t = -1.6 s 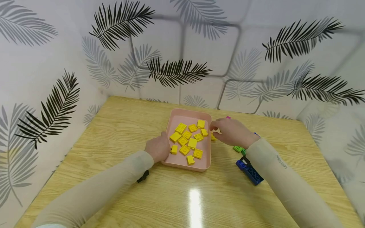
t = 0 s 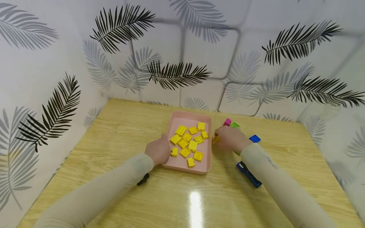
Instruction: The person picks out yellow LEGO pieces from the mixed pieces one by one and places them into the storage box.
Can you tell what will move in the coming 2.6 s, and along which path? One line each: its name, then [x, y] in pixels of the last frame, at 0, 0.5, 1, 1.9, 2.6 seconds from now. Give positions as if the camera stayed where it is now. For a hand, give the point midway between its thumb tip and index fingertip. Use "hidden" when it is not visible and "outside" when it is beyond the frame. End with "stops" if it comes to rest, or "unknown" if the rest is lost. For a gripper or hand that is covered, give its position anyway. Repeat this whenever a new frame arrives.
yellow LEGO brick: [217, 139] [209, 133] [196, 126] [188, 120] [190, 123]
right hand: [214, 139] [206, 133] [194, 127] [187, 121] [190, 123]

